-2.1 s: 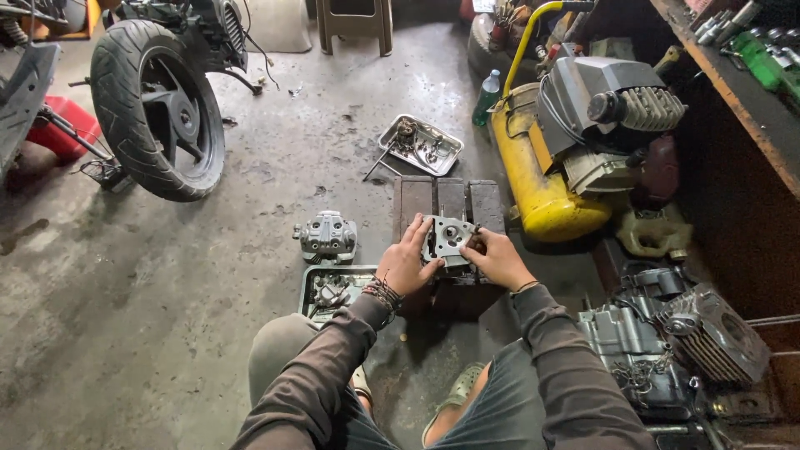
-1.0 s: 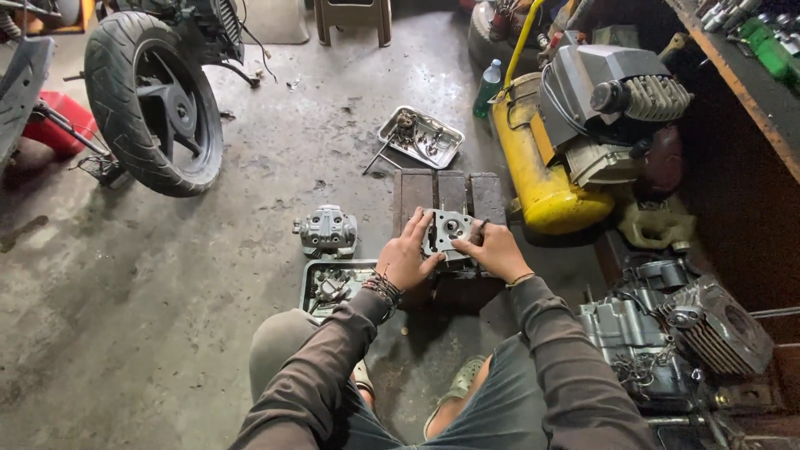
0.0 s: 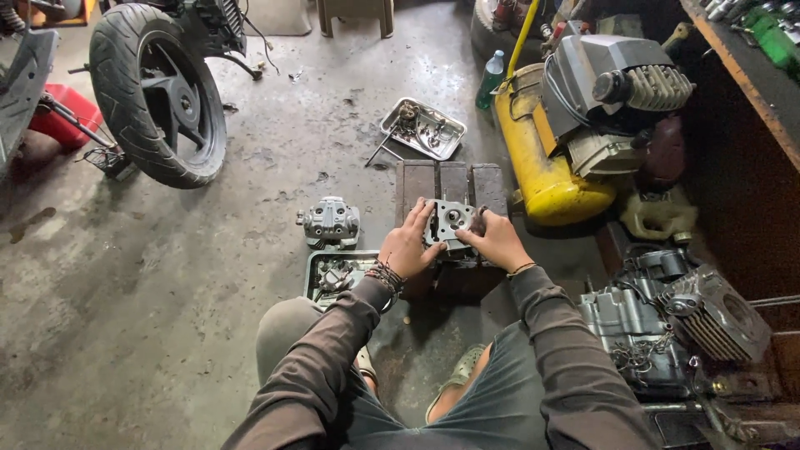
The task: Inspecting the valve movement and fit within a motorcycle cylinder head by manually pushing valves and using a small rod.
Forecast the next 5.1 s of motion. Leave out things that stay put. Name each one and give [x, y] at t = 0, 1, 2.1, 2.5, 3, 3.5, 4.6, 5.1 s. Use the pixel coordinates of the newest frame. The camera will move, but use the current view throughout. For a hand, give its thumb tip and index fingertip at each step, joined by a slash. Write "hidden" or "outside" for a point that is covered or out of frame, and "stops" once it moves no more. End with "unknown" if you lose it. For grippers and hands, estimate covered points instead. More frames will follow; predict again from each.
left hand: [444, 247]/[434, 202] [443, 247]/[434, 202] [444, 247]/[434, 202] [444, 247]/[434, 200] [412, 241]/[405, 201] [420, 238]/[429, 225] [434, 245]/[437, 232] [434, 245]/[436, 231]

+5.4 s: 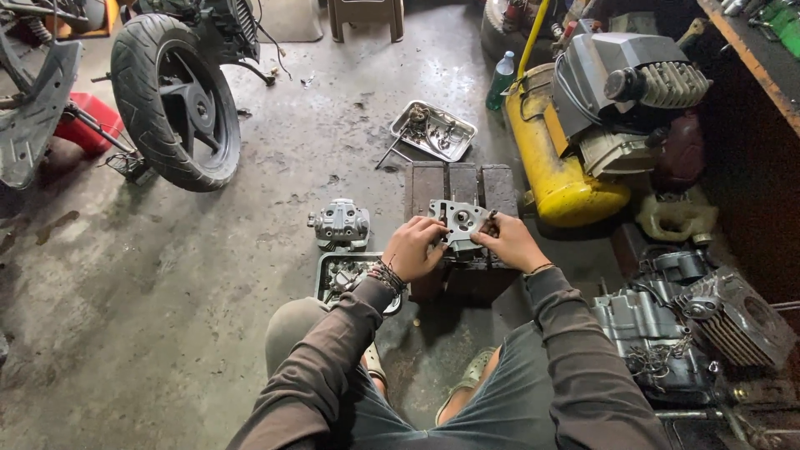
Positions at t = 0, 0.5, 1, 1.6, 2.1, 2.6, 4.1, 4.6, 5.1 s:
right hand: [472, 234]/[484, 234] [475, 235]/[470, 230] [477, 236]/[478, 230] [468, 236]/[480, 229] [470, 236]/[483, 239] [471, 233]/[474, 228] [471, 237]/[475, 230] [472, 235]/[470, 229] [470, 237]/[468, 229]

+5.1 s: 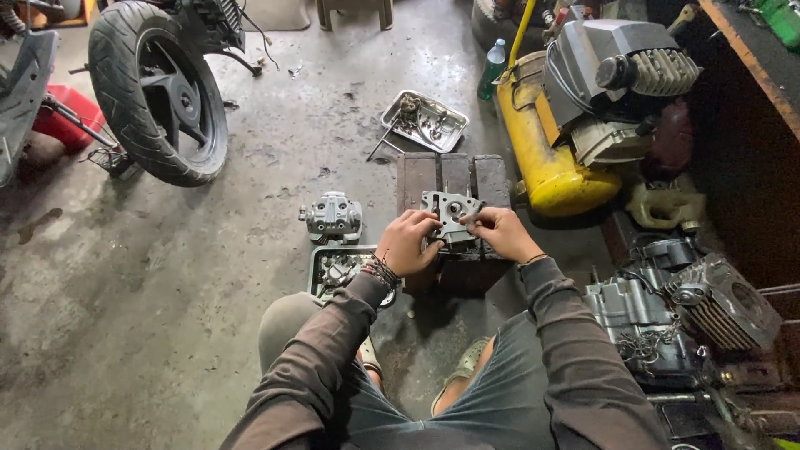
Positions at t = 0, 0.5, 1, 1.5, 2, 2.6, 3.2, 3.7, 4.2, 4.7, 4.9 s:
right hand: [462, 229]/[460, 221] [468, 230]/[461, 223] [464, 226]/[474, 224] [459, 225]/[476, 226] [462, 227]/[477, 226] [462, 227]/[467, 223] [461, 226]/[469, 222] [464, 227]/[466, 224] [469, 226]/[462, 219] [459, 224]/[478, 228] [459, 224]/[476, 228]

